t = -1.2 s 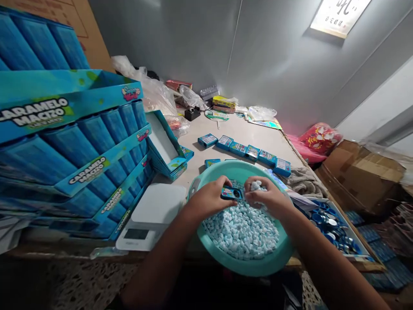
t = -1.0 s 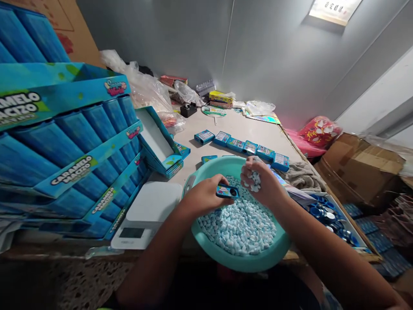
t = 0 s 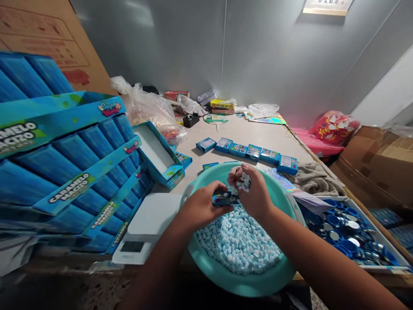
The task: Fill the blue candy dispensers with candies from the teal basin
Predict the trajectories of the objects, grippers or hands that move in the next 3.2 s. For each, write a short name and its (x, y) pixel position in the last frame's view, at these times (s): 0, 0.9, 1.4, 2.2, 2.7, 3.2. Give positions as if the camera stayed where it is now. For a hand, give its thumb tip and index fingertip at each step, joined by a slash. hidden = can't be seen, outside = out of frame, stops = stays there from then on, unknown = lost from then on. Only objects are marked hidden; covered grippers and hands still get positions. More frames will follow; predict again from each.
blue candy dispenser: (225, 200) (214, 187) stops
left hand: (233, 208)/(228, 194) (225, 194)/(217, 181) (227, 200)/(222, 182) (226, 197)/(218, 177) (224, 194)/(217, 177) (224, 194)/(217, 177)
right hand: (240, 165)/(239, 176) (227, 172)/(224, 168) (219, 187)/(217, 186) (229, 181)/(222, 179) stops

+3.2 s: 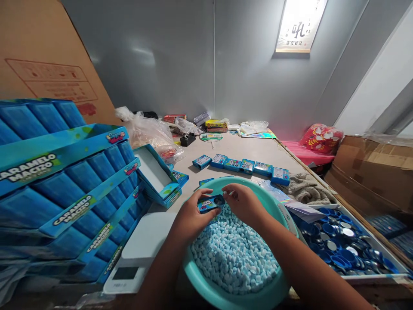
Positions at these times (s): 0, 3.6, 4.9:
blue candy dispenser: (211, 204) (156, 222) (153, 206)
left hand: (219, 208)/(212, 192) outside (163, 208)/(147, 197)
right hand: (225, 194)/(219, 192) (229, 251)/(227, 255) (209, 265)/(217, 278)

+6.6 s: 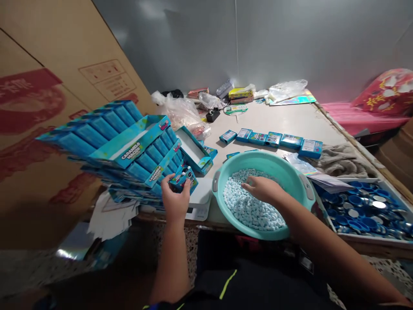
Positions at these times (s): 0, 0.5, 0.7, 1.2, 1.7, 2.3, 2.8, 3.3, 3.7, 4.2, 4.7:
blue candy dispenser: (181, 181) (190, 184) (194, 183) (192, 186) (192, 186) (192, 186) (192, 186) (192, 186) (189, 186) (209, 170) (231, 178)
left hand: (189, 179)/(176, 174) (193, 184)/(186, 174) (197, 181)/(194, 174) (181, 198)/(173, 188) (167, 207)/(168, 202) (139, 224)/(135, 221) (151, 220)/(150, 220) (162, 224)/(158, 227) (199, 188)/(175, 180) (208, 175)/(208, 164) (225, 179)/(239, 176)
right hand: (242, 184)/(248, 188) (245, 193)/(250, 196) (245, 195)/(249, 197) (246, 207)/(249, 201) (247, 209)/(250, 202) (252, 218)/(251, 211) (252, 220)/(254, 218) (250, 217)/(253, 218) (268, 207)/(262, 205) (291, 229)/(282, 224) (282, 200)/(277, 203)

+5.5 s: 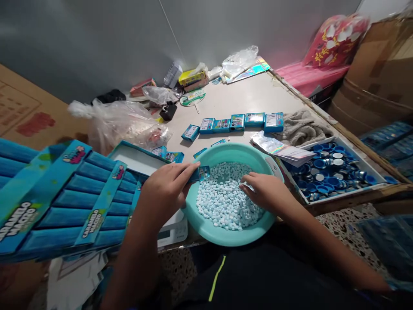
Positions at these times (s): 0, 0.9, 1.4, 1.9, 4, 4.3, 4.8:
blue candy dispenser: (199, 174) (155, 195) (156, 212) (156, 212) (209, 189) (217, 189) (218, 193)
handful of pale blue candies: hidden hidden hidden hidden (243, 202) (229, 174) (224, 176)
left hand: (189, 179)/(199, 165) (158, 201)/(141, 193) (165, 225)/(134, 234) (234, 229)/(232, 225) (219, 197)/(206, 179) (220, 196)/(214, 180) (222, 199)/(216, 184)
right hand: (242, 186)/(246, 187) (244, 187)/(245, 192) (250, 198)/(250, 188) (253, 198)/(252, 197) (229, 192)/(245, 195) (220, 158)/(234, 168) (222, 160)/(226, 173)

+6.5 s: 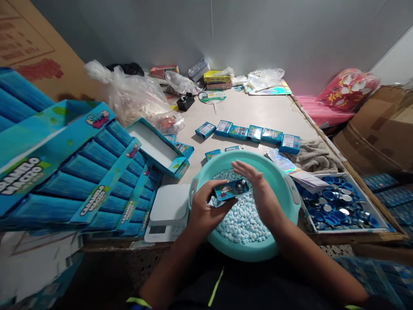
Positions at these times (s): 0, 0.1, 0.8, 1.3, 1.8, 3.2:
blue candy dispenser: (231, 189) (214, 186) (153, 206) (156, 205) (156, 205) (182, 191)
left hand: (234, 198)/(225, 182) (219, 194)/(205, 180) (155, 207)/(146, 206) outside (105, 238)/(91, 245) (185, 193)/(181, 180)
right hand: (258, 172)/(237, 164) (262, 172)/(242, 164) (225, 198)/(219, 196) (235, 224)/(233, 226) (239, 225)/(238, 232) (230, 225)/(233, 224)

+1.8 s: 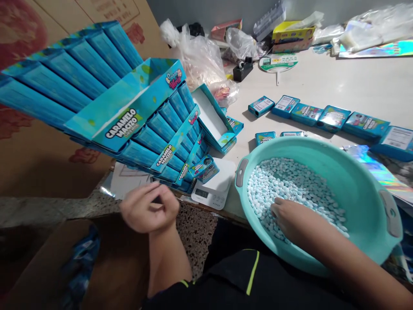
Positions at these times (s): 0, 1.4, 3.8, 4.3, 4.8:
blue candy dispenser: (205, 169) (231, 164) (207, 173) (210, 170) (245, 161)
left hand: (168, 184)/(160, 186) (233, 166)/(232, 153) (263, 191)/(271, 187) (220, 171)/(206, 154) (247, 166)/(252, 153)
right hand: (280, 215)/(276, 220) (273, 212)/(274, 212) unknown

